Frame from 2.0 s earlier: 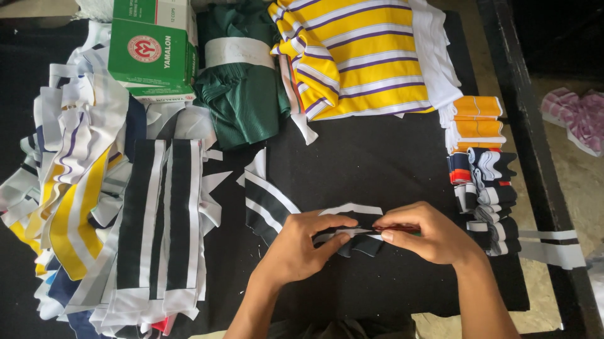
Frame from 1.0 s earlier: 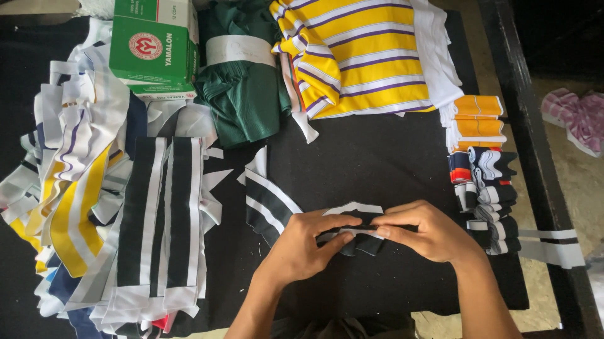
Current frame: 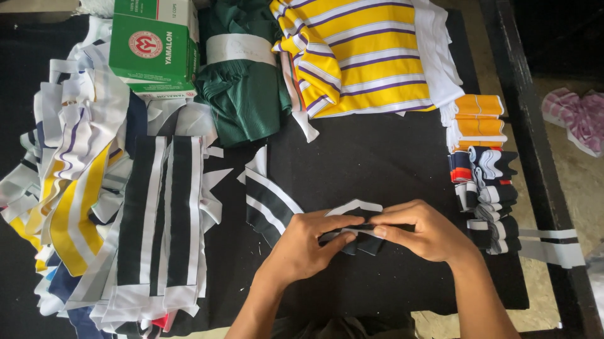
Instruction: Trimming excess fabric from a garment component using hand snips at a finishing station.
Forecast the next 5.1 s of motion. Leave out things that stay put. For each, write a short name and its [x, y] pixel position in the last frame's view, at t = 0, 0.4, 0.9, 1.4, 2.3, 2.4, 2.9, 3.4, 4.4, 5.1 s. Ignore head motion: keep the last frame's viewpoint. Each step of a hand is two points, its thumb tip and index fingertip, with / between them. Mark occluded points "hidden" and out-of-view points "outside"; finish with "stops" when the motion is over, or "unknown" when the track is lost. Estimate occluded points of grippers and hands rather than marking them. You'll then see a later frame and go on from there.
red and green hand snips: [380, 227] [381, 228] [394, 219] [380, 217] [387, 210] [387, 209] [392, 217] [389, 223] [383, 224] [382, 224]
left hand: [354, 237]/[364, 219] [355, 237]/[364, 217] [341, 233]/[355, 211] [354, 242]/[349, 229] [356, 236]/[356, 234] [356, 238]/[357, 238] [349, 229]/[353, 224] [347, 228]/[352, 215] [351, 230]/[358, 215] [353, 232]/[360, 215]
right hand: [377, 232]/[364, 224] [377, 232]/[364, 226] [399, 221]/[379, 219] [365, 231]/[367, 227] [372, 222]/[378, 220] [372, 220]/[376, 219] [377, 224]/[371, 222] [384, 230]/[374, 233] [379, 228]/[367, 221] [377, 228]/[366, 220]

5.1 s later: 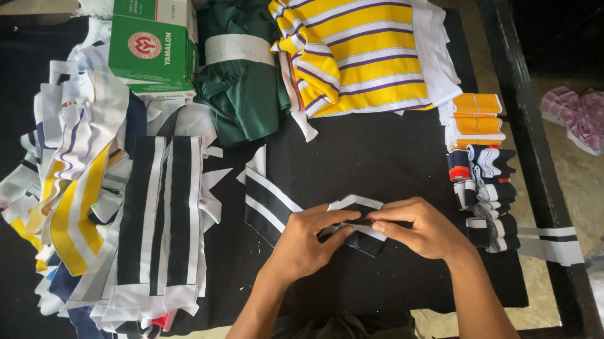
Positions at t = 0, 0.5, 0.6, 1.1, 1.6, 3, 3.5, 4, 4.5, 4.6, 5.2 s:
left hand: [351, 231]/[358, 213] [352, 230]/[359, 213] [352, 231]/[359, 214] [353, 231]/[359, 213] [354, 232]/[361, 214] [349, 232]/[353, 222] [352, 238]/[353, 225] [353, 241]/[355, 225] [353, 238]/[357, 222] stops

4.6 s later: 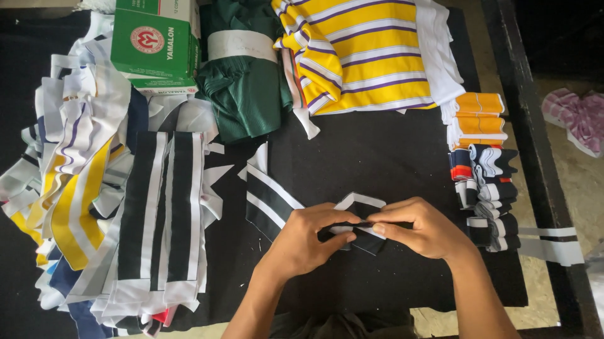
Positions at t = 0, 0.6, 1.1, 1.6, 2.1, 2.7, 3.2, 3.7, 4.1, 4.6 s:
red and green hand snips: [380, 224] [380, 225] [377, 226] [376, 226] [376, 225] [375, 226] [378, 226] [396, 203] [382, 209] [422, 197]
left hand: [356, 236]/[361, 219] [355, 237]/[361, 218] [356, 238]/[363, 217] [355, 237]/[363, 216] [355, 237]/[362, 213] [359, 238]/[365, 210] [358, 237]/[364, 207] [330, 224]/[353, 202] [334, 235]/[367, 227] [347, 225]/[345, 220]
right hand: [376, 230]/[364, 221] [374, 230]/[362, 223] [370, 229]/[357, 229] [368, 229]/[357, 231] [370, 229]/[356, 222] [367, 231]/[356, 225] [371, 230]/[359, 221] [403, 208]/[381, 202] [365, 224]/[354, 208] [403, 218]/[397, 214]

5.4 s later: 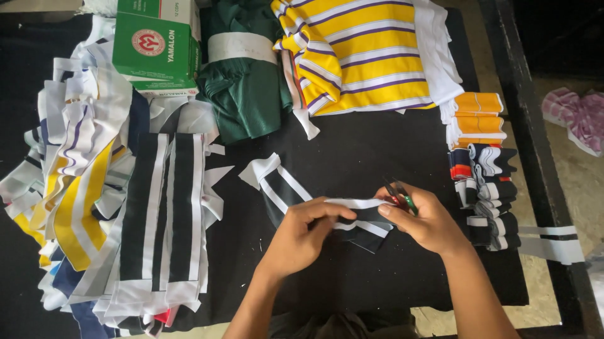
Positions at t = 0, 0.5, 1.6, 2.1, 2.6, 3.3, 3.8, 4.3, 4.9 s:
red and green hand snips: [401, 198] [403, 197] [380, 220] stops
left hand: [334, 217]/[353, 214] [343, 218]/[349, 211] [350, 225]/[357, 204] [353, 227]/[360, 209] stops
right hand: [382, 208]/[376, 202] [382, 204]/[376, 195] [375, 224]/[375, 236] [376, 226]/[363, 218] stops

